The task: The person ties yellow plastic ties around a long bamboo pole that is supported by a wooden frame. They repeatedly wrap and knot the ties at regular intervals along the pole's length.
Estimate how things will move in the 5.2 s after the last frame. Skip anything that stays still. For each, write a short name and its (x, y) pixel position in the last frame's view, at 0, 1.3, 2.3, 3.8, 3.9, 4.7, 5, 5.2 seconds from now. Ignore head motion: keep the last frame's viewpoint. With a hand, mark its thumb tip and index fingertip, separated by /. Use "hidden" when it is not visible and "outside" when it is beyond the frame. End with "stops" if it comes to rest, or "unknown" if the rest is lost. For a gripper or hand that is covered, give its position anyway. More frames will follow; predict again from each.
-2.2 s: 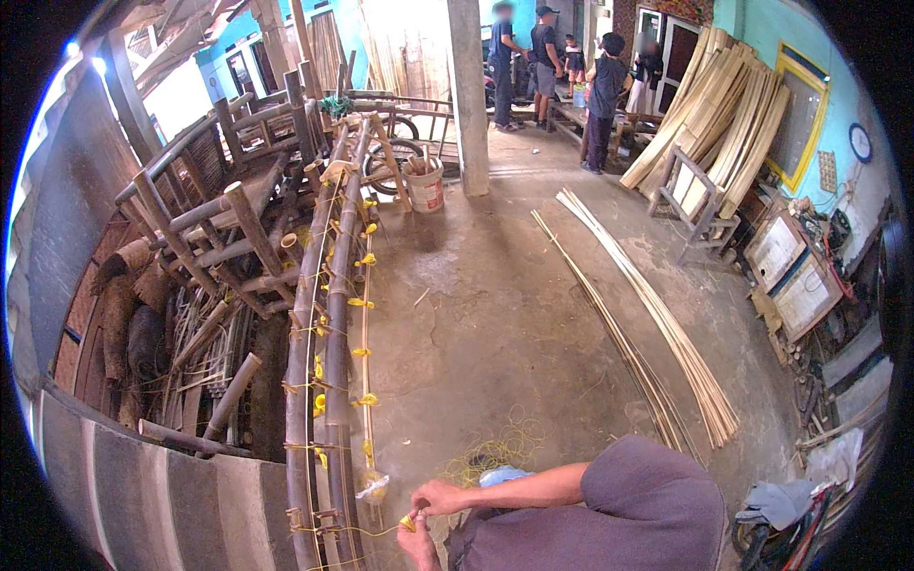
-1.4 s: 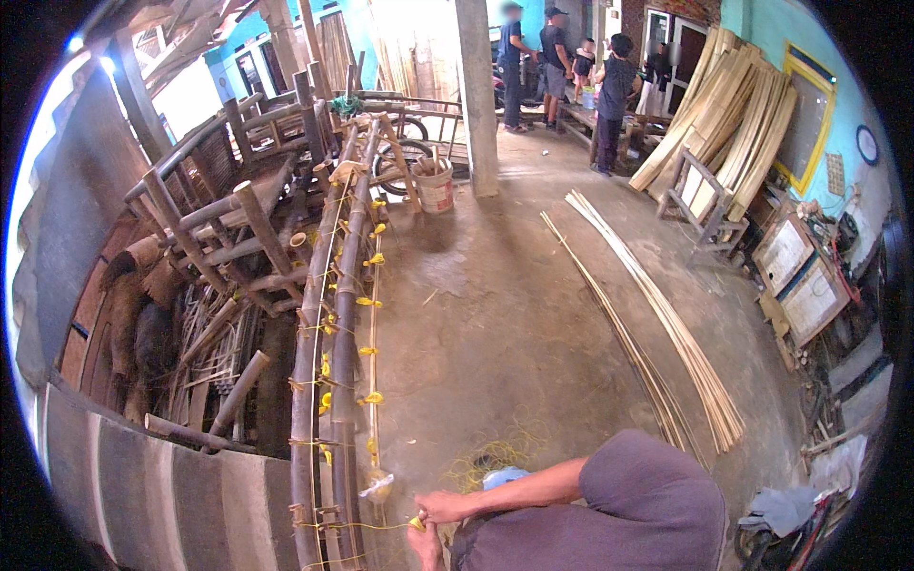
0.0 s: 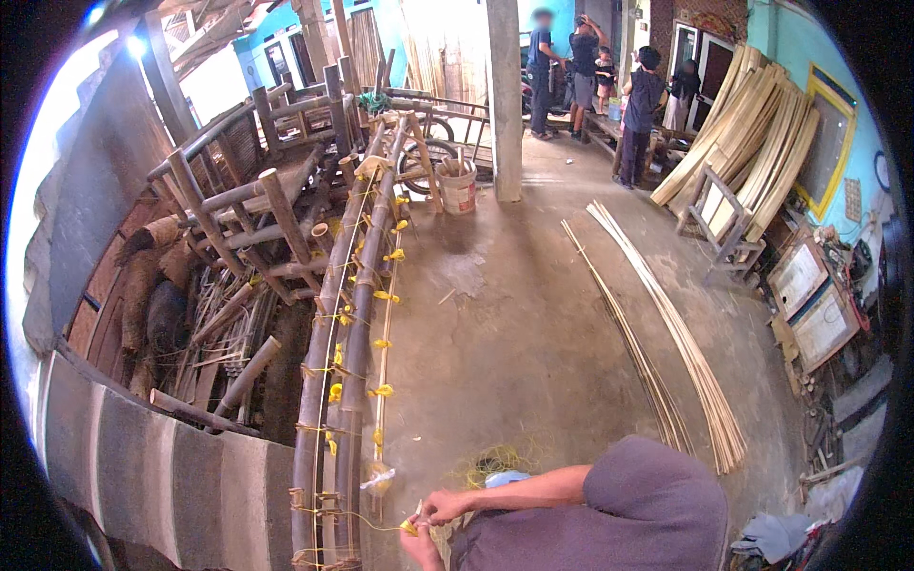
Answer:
yellow string bundle: (408, 527) (398, 528) (388, 537) (408, 546) (412, 546) (399, 542) (413, 542) (416, 541)
left hand: (423, 524)/(414, 516) (411, 523)/(408, 518) (405, 531)/(393, 525) (416, 538)/(414, 533) (416, 539)/(414, 534) (414, 537)/(402, 534) (423, 534)/(419, 533) (424, 531)/(422, 531)
right hand: (438, 522)/(427, 520) (415, 522)/(408, 512) (409, 524)/(409, 526) (418, 539)/(422, 531) (420, 543)/(422, 532) (428, 531)/(422, 531) (431, 529)/(436, 524) (426, 513)/(420, 503)

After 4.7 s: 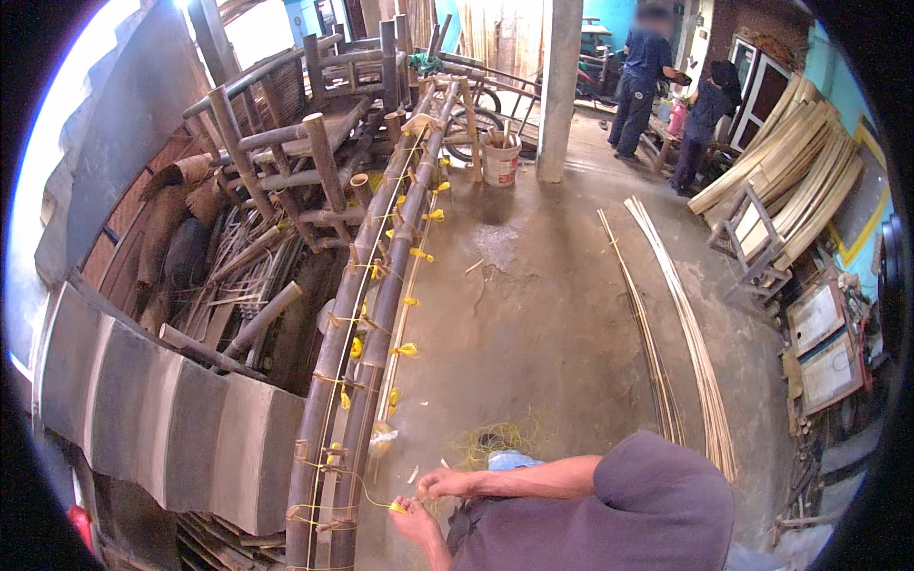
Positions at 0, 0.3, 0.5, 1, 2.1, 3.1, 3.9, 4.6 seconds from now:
yellow string bundle: (397, 507) (411, 508) (415, 508) (388, 517) (416, 493) (410, 511) (414, 519) (417, 502)
left hand: (413, 503)/(401, 498) (423, 501)/(418, 500) (425, 499)/(422, 498) (409, 506)/(398, 503) (433, 488)/(424, 483) (426, 514)/(419, 512) (424, 517)/(422, 513) (430, 509)/(433, 493)
right hand: (429, 499)/(423, 499) (432, 497)/(437, 493) (430, 480)/(425, 469) (438, 463)/(433, 459) (427, 486)/(429, 480) (541, 394)/(546, 388) (535, 377)/(547, 366) (438, 492)/(442, 490)

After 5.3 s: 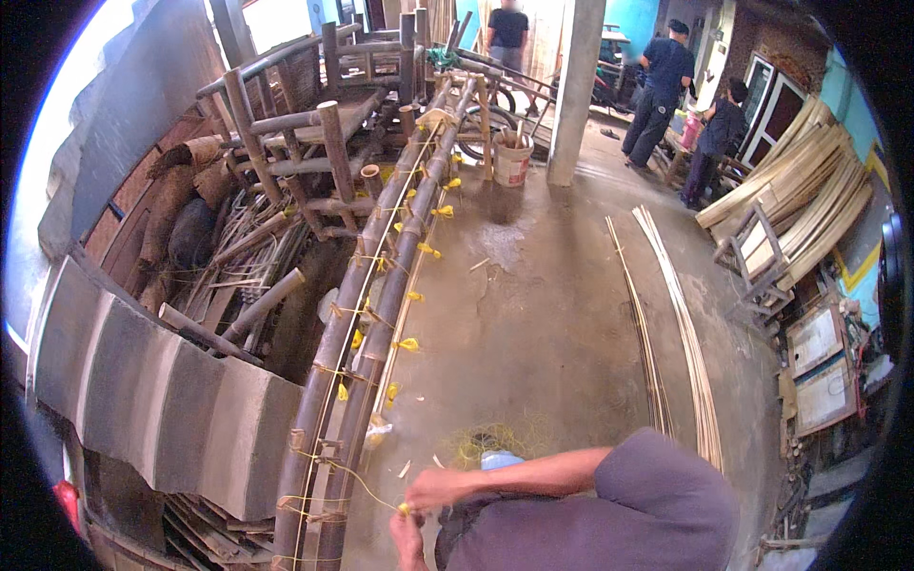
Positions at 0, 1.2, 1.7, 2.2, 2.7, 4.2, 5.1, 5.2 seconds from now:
yellow string bundle: (404, 508) (393, 509) (386, 515) (378, 512) (387, 507) (378, 525) (359, 461) (362, 460)
left hand: (415, 514)/(416, 504) (404, 513)/(404, 505) (390, 510)/(391, 503) (377, 513)/(377, 506) (393, 509)/(393, 498) (384, 516)/(388, 510) (327, 461)/(323, 461) (326, 463)/(325, 464)
right hand: (417, 506)/(418, 507) (404, 507)/(408, 502) (403, 516)/(402, 509) (407, 510)/(401, 507) (409, 523)/(411, 525) (397, 529)/(398, 524) (367, 460)/(379, 469) (367, 459)/(379, 468)

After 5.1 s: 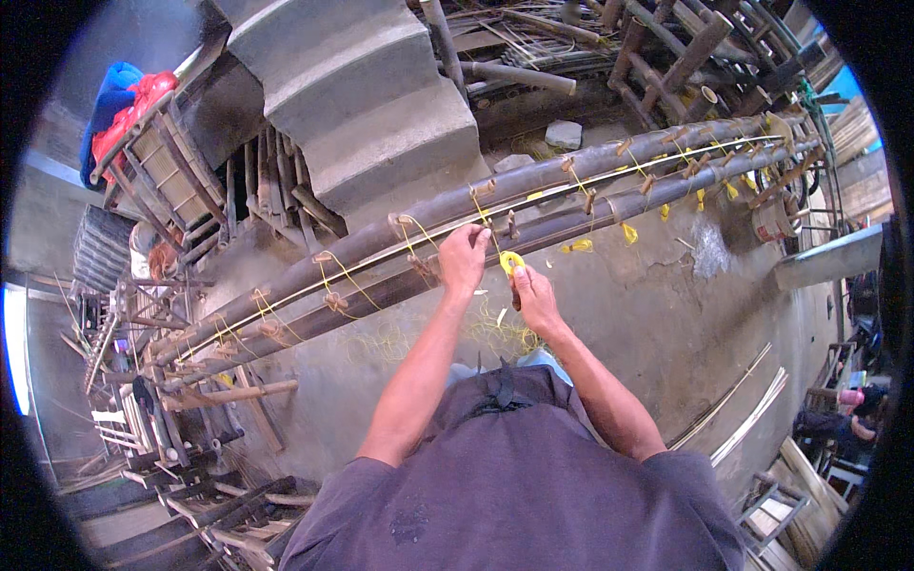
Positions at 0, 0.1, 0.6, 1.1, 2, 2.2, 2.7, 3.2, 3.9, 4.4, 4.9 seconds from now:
yellow string bundle: (511, 263) (513, 264) (514, 257) (485, 268) (501, 287) stops
yellow string bundle: (423, 237) (423, 237) (423, 237) (423, 237) (423, 237) (423, 237) (423, 237) (423, 237) (410, 354) (375, 344) (359, 336)
left hand: (484, 232)/(477, 228) (479, 232)/(475, 231) (458, 227)/(463, 212) (486, 311)/(474, 273) (541, 362)/(524, 320) (425, 342)/(422, 328) (446, 296)/(454, 298) (432, 365)/(446, 365) (415, 350)/(437, 336) (392, 353)/(414, 339) (382, 341)/(407, 318)
right hand: (518, 269)/(512, 286) (520, 269)/(514, 285) (519, 265)/(508, 275) (493, 274)/(488, 279) (494, 319)/(487, 298) (491, 331)/(481, 312) (421, 198)/(414, 206) (440, 351)/(446, 351) (413, 378)/(405, 370) (410, 359)/(419, 356) (413, 319)/(411, 326)

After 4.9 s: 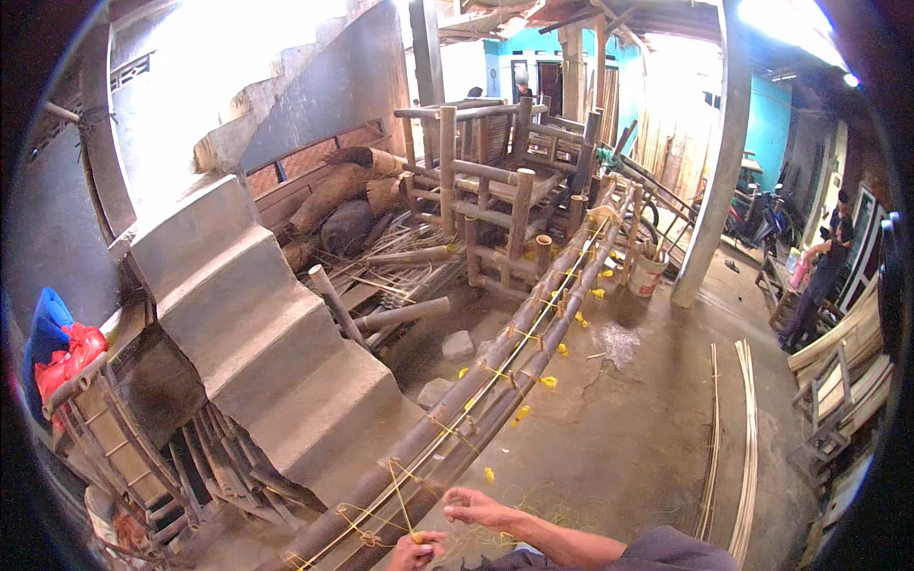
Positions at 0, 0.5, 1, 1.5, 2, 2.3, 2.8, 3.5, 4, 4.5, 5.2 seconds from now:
yellow string bundle: (417, 538) (411, 536) (410, 534) (413, 549) (394, 537) (389, 542) (395, 550) (393, 544) (381, 549) (374, 521) (430, 524)
left hand: (426, 548)/(435, 525) (415, 541)/(427, 523) (424, 540)/(422, 518) (424, 555)/(431, 539) (420, 547)/(430, 527) (425, 547)/(431, 534) (415, 545)/(424, 534) (416, 548)/(425, 537) (402, 544)/(389, 528) (394, 514)/(381, 499) (448, 526)/(444, 525)
right hand: (443, 519)/(443, 526) (444, 524)/(446, 528) (438, 556)/(441, 559) (437, 536)/(436, 538) (447, 557)/(447, 556) (438, 537)/(440, 541) (440, 566)/(446, 568) (437, 550)/(438, 551) (433, 548)/(437, 554) (452, 507)/(454, 517) (458, 520)/(457, 519)

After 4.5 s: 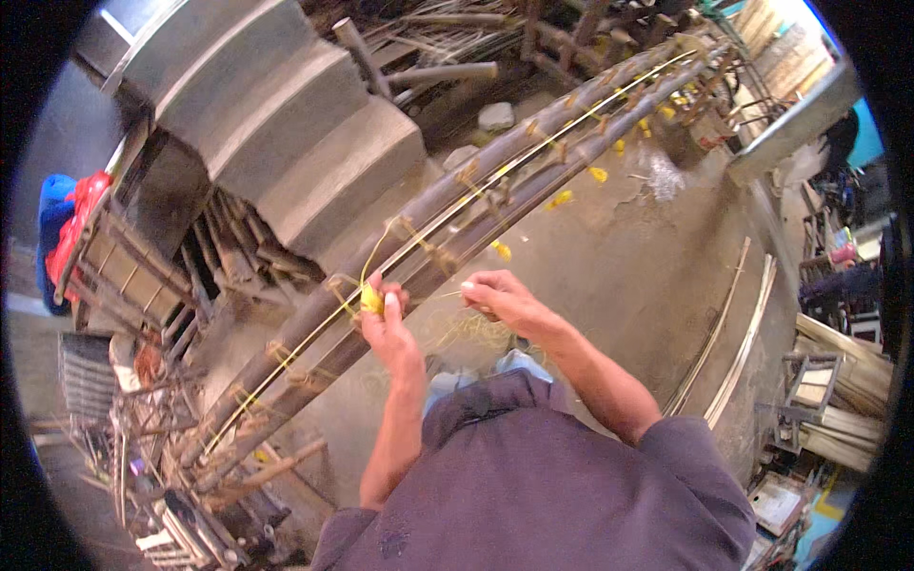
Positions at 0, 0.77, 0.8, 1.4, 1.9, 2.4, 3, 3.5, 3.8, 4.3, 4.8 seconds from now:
yellow string bundle: (371, 300) (432, 313) (432, 311) (429, 303) (429, 300) (424, 304) (438, 323) (375, 306) (432, 323) (415, 322) (431, 326)
left hand: (391, 295)/(379, 274) (453, 318)/(449, 316) (454, 318)/(451, 314) (450, 308)/(448, 303) (447, 305)/(446, 302) (444, 305)/(443, 307) (443, 325)/(442, 324) (401, 309)/(394, 282) (440, 335)/(449, 321) (425, 320)/(427, 308) (443, 331)/(443, 313)
right hand: (463, 294)/(463, 308) (466, 313)/(466, 310) (466, 313)/(466, 310) (462, 305)/(462, 298) (456, 306)/(453, 295) (455, 312)/(456, 303) (461, 336)/(459, 314) (476, 366)/(480, 376) (461, 348)/(458, 350) (451, 348)/(451, 342) (450, 329)/(444, 323)

